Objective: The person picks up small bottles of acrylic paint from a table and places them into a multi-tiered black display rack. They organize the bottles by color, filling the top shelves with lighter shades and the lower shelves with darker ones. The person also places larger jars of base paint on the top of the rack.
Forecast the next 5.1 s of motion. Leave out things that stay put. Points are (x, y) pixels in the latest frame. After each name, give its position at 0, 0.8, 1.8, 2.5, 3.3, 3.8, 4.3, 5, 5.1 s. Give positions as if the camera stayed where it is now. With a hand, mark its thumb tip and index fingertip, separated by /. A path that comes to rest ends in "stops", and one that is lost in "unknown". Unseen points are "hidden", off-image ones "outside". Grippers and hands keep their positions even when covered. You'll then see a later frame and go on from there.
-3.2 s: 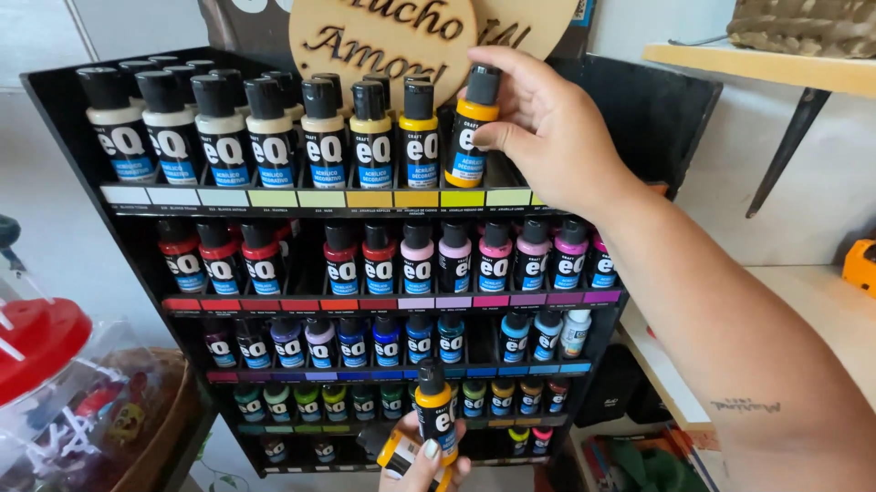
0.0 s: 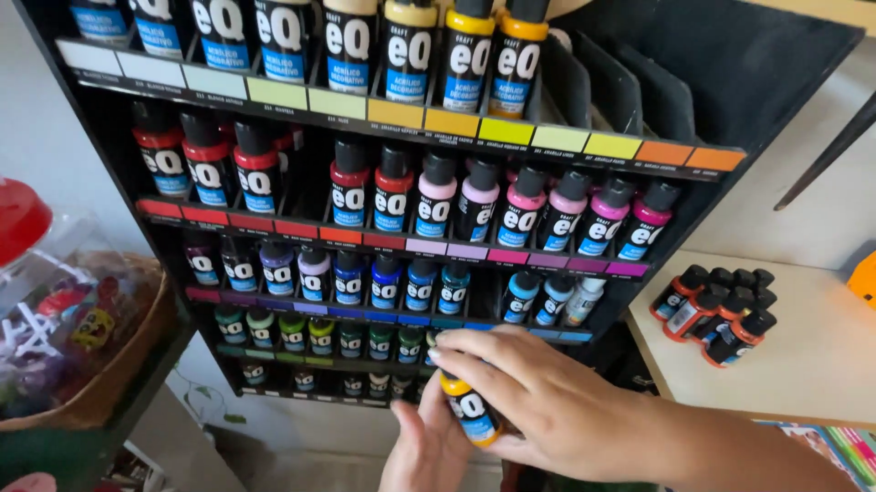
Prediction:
golden yellow paint bottle: (468, 406) (534, 37) (541, 58) stops
lemon yellow paint bottle: hidden hidden hidden (772, 283) (825, 418) (759, 412) (633, 363) (586, 63) (584, 64)
left hand: (401, 398)/(473, 354) (417, 389)/(458, 345) (507, 426)/(527, 410) (713, 451)/(714, 427) (810, 462)/(778, 416) (736, 441)/(743, 415) (564, 411)/(581, 401) (500, 410)/(513, 396) (499, 409)/(511, 396)
right hand: (465, 430)/(440, 351) (519, 96)/outside (592, 428)/(581, 405) (790, 278)/(783, 249) (847, 381)/(861, 391) (788, 388)/(743, 361) (641, 378)/(661, 298) (583, 60)/outside (583, 61)/outside

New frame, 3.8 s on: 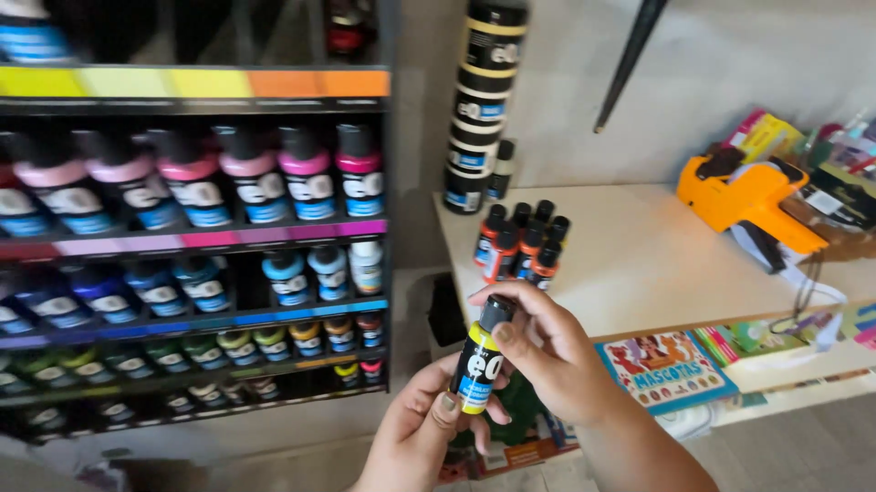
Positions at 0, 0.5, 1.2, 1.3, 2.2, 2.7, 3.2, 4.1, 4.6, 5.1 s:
lemon yellow paint bottle: (482, 358) (300, 343) outside outside hidden hidden hidden hidden outside outside
pastel yellow paint bottle: hidden hidden hidden hidden hidden hidden (631, 277) (432, 413) (342, 390) outside
pastel yellow paint bottle: hidden hidden hidden hidden hidden hidden (600, 251) (397, 397) (310, 399) (261, 395)
left hand: (453, 395)/(490, 359) (297, 399)/(338, 380) (265, 406)/(292, 385) (270, 404)/(293, 384) (424, 402)/(452, 387) (462, 394)/(477, 385) (492, 388)/(507, 378) (404, 435)/(432, 382) (336, 427)/(329, 376) (293, 415)/(280, 372)
right hand: (491, 330)/(473, 307) (301, 360)/(318, 264) outside outside (572, 213)/(561, 189) (545, 215)/(534, 206) (640, 232)/(631, 230) (430, 345)/(404, 330) (325, 408)/(331, 341) outside

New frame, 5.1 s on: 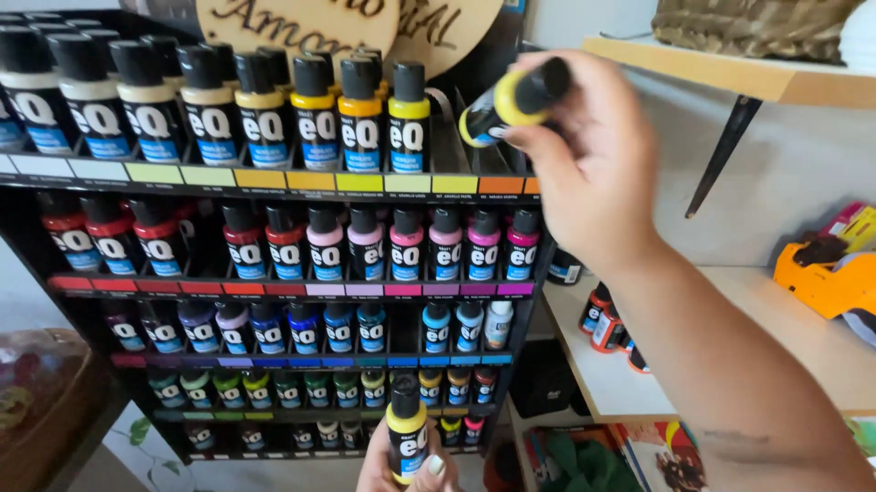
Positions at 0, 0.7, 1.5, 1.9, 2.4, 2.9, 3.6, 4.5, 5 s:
pastel yellow paint bottle: (511, 104) (449, 118) (442, 110) (442, 110) hidden hidden hidden hidden hidden
pastel yellow paint bottle: (407, 433) (399, 427) (447, 400) (470, 117) (452, 133) stops
orange paint bottle: (648, 346) (648, 346) (648, 346) (648, 346) (648, 346) (648, 346) (654, 354) (610, 380) (611, 377)
orange paint bottle: (634, 324) (634, 324) (634, 324) (634, 324) (634, 324) (634, 324) (634, 324) (657, 336) (651, 371)
left hand: (444, 453)/(424, 413) (432, 451)/(422, 420) (477, 460)/(463, 413) (463, 448)/(453, 413) (469, 452)/(459, 415) (557, 461)/(550, 427) (622, 396)/(618, 359) (604, 367)/(623, 359) (622, 367)/(624, 353)
right hand: (513, 127)/(539, 68) (444, 117)/(447, 55) (450, 409)/(447, 339) (459, 130)/(505, 57) (478, 125)/(485, 56) (777, 316)/(767, 303) (645, 371)/(652, 355) (657, 356)/(656, 335) (654, 391)/(664, 356)

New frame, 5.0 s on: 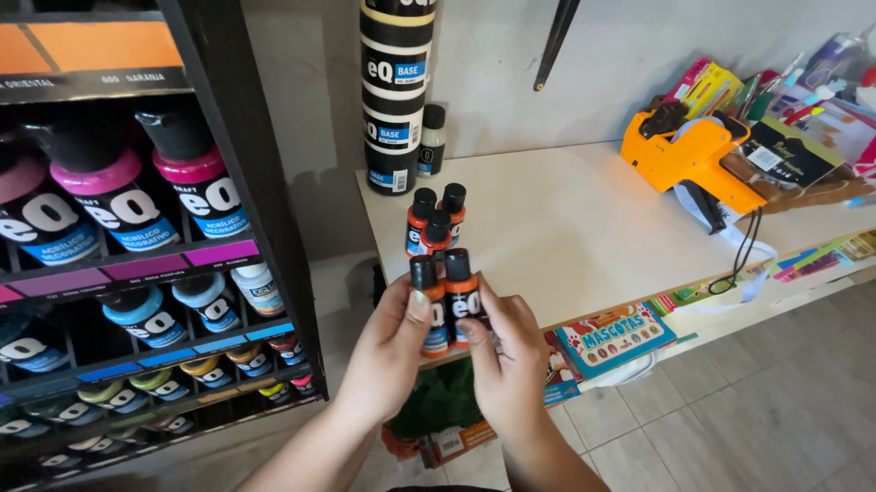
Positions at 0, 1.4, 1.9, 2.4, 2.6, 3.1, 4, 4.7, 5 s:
orange paint bottle: (428, 306) (396, 333) (264, 408) (207, 413) (198, 412) (186, 431) (170, 432) (174, 421) (174, 424)
orange paint bottle: (464, 298) (432, 327) (309, 396) (257, 404) (250, 405) (237, 416) outside outside outside
orange paint bottle: (453, 210) (529, 230) hidden outside outside hidden hidden hidden hidden
left hand: (430, 299)/(442, 275) (426, 327)/(420, 307) (308, 391)/(309, 341) (251, 409)/(246, 354) (243, 409)/(230, 359) (226, 426)/(209, 362) (207, 429)/(182, 359) (209, 419)/(180, 352) (211, 422)/(184, 355)
right hand: (469, 319)/(480, 276) (534, 238)/(553, 196) unknown

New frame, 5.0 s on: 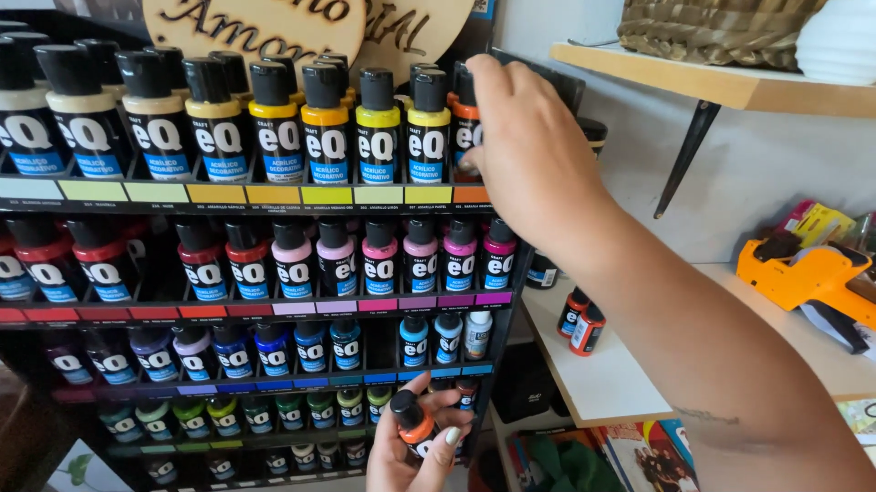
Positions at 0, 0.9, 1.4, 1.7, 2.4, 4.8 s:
orange paint bottle: (416, 428) (512, 151) (476, 127) (474, 136) stops
red-orange paint bottle: (572, 313) (572, 313) (572, 313) (572, 313) (572, 313) (526, 137)
left hand: (454, 425)/(425, 378) (483, 446)/(427, 375) (477, 442)/(426, 376) (486, 437)/(440, 379) (559, 441)/(537, 393) unknown
right hand: (481, 152)/(474, 70) (520, 137)/(550, 97) (472, 104)/(481, 68) (494, 116)/(513, 53) (584, 328)/(601, 301) (521, 157)/(529, 76)

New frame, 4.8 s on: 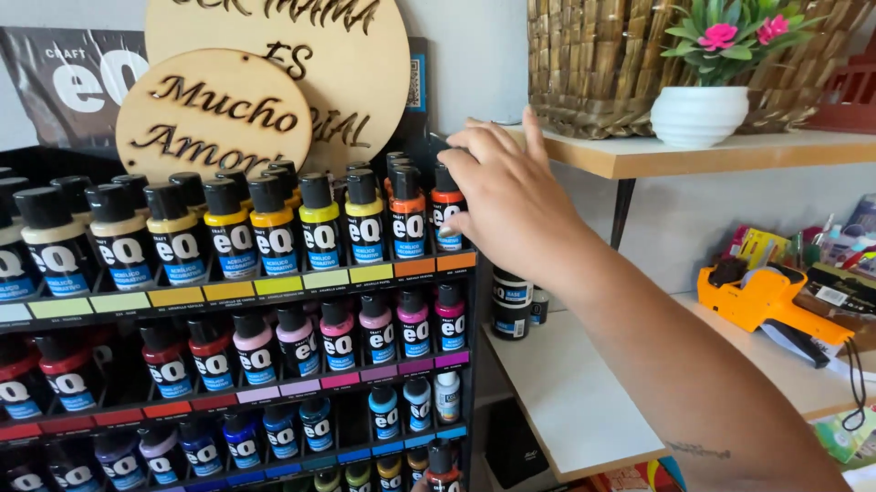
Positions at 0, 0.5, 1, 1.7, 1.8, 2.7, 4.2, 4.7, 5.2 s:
red-orange paint bottle: hidden hidden (443, 491) (464, 429) (472, 312) (441, 214) (447, 210) stops
cream base paint jar with black lid: (515, 216) (515, 216) (515, 216) (515, 216) (515, 216) hidden (511, 205) (557, 284) (477, 346)
right hand: (448, 228)/(443, 160) (451, 192)/(453, 193) (453, 200)/(441, 159) (464, 440)/(464, 380) (470, 323)/(501, 262) (427, 218)/(436, 163) (510, 216)/(528, 188) (559, 312)/(583, 255) (556, 448)/(571, 369)

